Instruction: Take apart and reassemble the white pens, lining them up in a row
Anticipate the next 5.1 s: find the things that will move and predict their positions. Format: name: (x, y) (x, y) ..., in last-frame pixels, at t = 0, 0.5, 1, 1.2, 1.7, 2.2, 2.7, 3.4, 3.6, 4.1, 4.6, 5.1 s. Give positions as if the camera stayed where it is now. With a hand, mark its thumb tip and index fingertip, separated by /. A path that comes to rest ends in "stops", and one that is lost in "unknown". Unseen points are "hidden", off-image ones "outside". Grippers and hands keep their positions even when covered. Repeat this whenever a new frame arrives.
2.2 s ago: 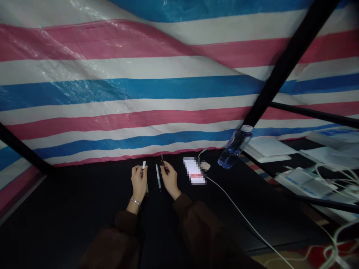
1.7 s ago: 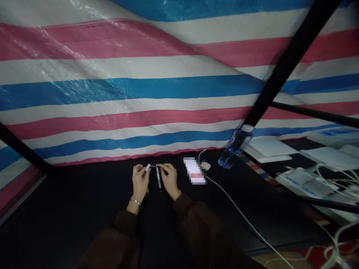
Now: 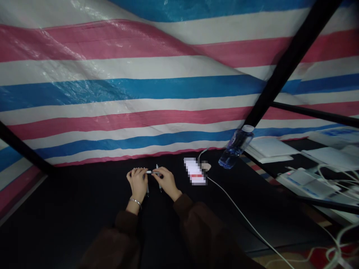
left hand: (146, 173)/(150, 170) (146, 173)/(150, 171) (145, 172)/(148, 170) (145, 172)/(149, 170) (145, 172)/(148, 169) (145, 173)/(148, 170) (145, 172)/(148, 169) (140, 165)/(139, 167) (140, 165)/(140, 169) (141, 165)/(141, 167) (142, 166)/(142, 167) (145, 167)/(137, 163)
right hand: (153, 174)/(152, 171) (153, 173)/(151, 172) (157, 169)/(158, 174) (157, 169)/(160, 176) (158, 168)/(160, 174) (158, 169)/(160, 176) (157, 169)/(161, 177) (158, 168)/(159, 173) (157, 169)/(158, 171) (158, 169)/(159, 177) (156, 169)/(157, 175) (154, 172)/(157, 179)

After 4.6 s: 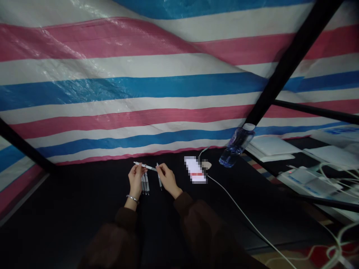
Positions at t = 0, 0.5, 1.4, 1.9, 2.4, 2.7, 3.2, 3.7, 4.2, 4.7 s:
white pen: (146, 166) (145, 165) (144, 168) (145, 169) (147, 171) (146, 171) (151, 174) (155, 176) stops
gray pen grip with refill: (154, 169) (153, 170) (153, 173) (154, 175) (155, 179) (153, 180) (155, 184) (156, 185) (157, 186) hidden
left hand: (142, 164)/(142, 165) (146, 165)/(137, 162) (141, 165)/(132, 163) (142, 165)/(135, 161) (143, 165)/(137, 160) (143, 165)/(137, 159) (149, 166)/(145, 160) (155, 168)/(155, 170) (157, 170)/(156, 172) (157, 175)/(157, 174)
right hand: (157, 168)/(158, 174) (154, 170)/(157, 177) (163, 165)/(165, 171) (164, 165)/(165, 171) (164, 165)/(165, 170) (164, 165)/(165, 170) (164, 165)/(165, 171) (163, 166)/(164, 171) (160, 170)/(159, 168) (159, 171)/(159, 169)

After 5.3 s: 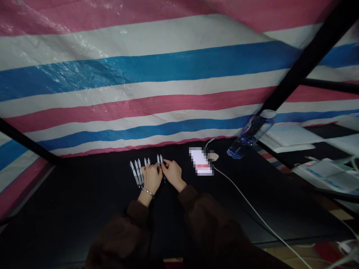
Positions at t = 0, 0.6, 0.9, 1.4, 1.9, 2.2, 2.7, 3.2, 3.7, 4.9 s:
white pen: (159, 166) (158, 166) (156, 176) stops
gray pen grip with refill: hidden hidden hidden hidden (153, 173) (158, 166) (161, 161) (161, 163) hidden (155, 161)
left hand: (160, 167)/(160, 168) (160, 167)/(161, 170) (153, 165)/(151, 163) (150, 164)/(148, 166) (144, 157)/(146, 161) (144, 156)/(145, 160) (147, 158)/(147, 159) (147, 158)/(148, 166) (146, 157)/(148, 168) (142, 158)/(146, 168)
right hand: (162, 163)/(161, 161) (162, 163)/(162, 161) (165, 159)/(163, 160) (167, 158)/(168, 164) (167, 158)/(168, 162) (166, 158)/(168, 162) (167, 156)/(167, 162) (164, 157)/(166, 172) unknown

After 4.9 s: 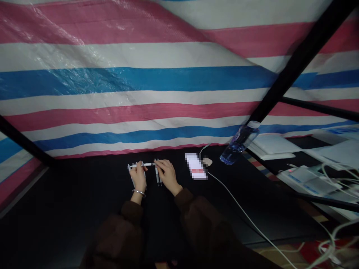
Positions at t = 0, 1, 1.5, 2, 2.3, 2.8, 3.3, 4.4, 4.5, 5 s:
white pen: (144, 165) (146, 165) (146, 166) (146, 166) (146, 166) (142, 166) (140, 164) (135, 165) (137, 166) (139, 166)
gray pen grip with refill: (154, 164) (156, 165) (155, 165) (155, 165) (155, 166) (157, 164) (166, 159) (160, 160) (159, 161) (158, 164)
right hand: (157, 166)/(152, 162) (156, 167)/(153, 160) (155, 167)/(151, 163) (154, 168)/(150, 164) (154, 168)/(149, 165) (157, 166)/(153, 163) (165, 162)/(163, 156) (162, 162)/(161, 161) (162, 163)/(160, 161) (159, 165)/(155, 163)

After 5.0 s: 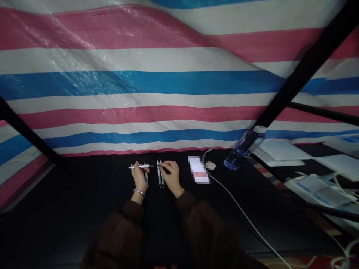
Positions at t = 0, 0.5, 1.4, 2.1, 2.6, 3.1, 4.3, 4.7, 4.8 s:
white pen: (141, 167) (149, 167) stops
gray pen grip with refill: (160, 165) (160, 168) (159, 170) (155, 170) stops
left hand: (137, 162)/(143, 166) (146, 160)/(152, 168) (146, 159)/(151, 165) (144, 159)/(149, 166) stops
right hand: (161, 166)/(158, 165) (158, 168)/(157, 168) (156, 172)/(157, 168) (157, 169)/(158, 174) (156, 169)/(159, 177) (155, 171)/(159, 177) stops

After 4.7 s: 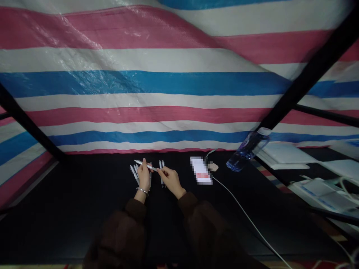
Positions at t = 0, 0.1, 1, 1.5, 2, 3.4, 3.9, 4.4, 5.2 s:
white pen: (149, 167) (149, 167) (148, 168) (149, 170) (150, 170) (152, 169) (156, 162) (158, 169) (158, 170)
gray pen grip with refill: (157, 170) (157, 170) (156, 176) (156, 179) (156, 179) (158, 178) hidden hidden hidden
left hand: (144, 158)/(151, 166) (145, 158)/(151, 166) (145, 159)/(137, 156) (146, 159)/(141, 156) (148, 159)/(140, 154) (149, 159)/(143, 154) (158, 164)/(158, 170) (159, 170)/(156, 173) (160, 171)/(158, 167)
right hand: (158, 170)/(162, 178) (157, 171)/(162, 178) (171, 164)/(171, 160) (171, 165)/(170, 161) (171, 165)/(170, 162) (156, 178)/(160, 183) (160, 171)/(162, 178) (166, 168)/(164, 166) (165, 169)/(164, 168)

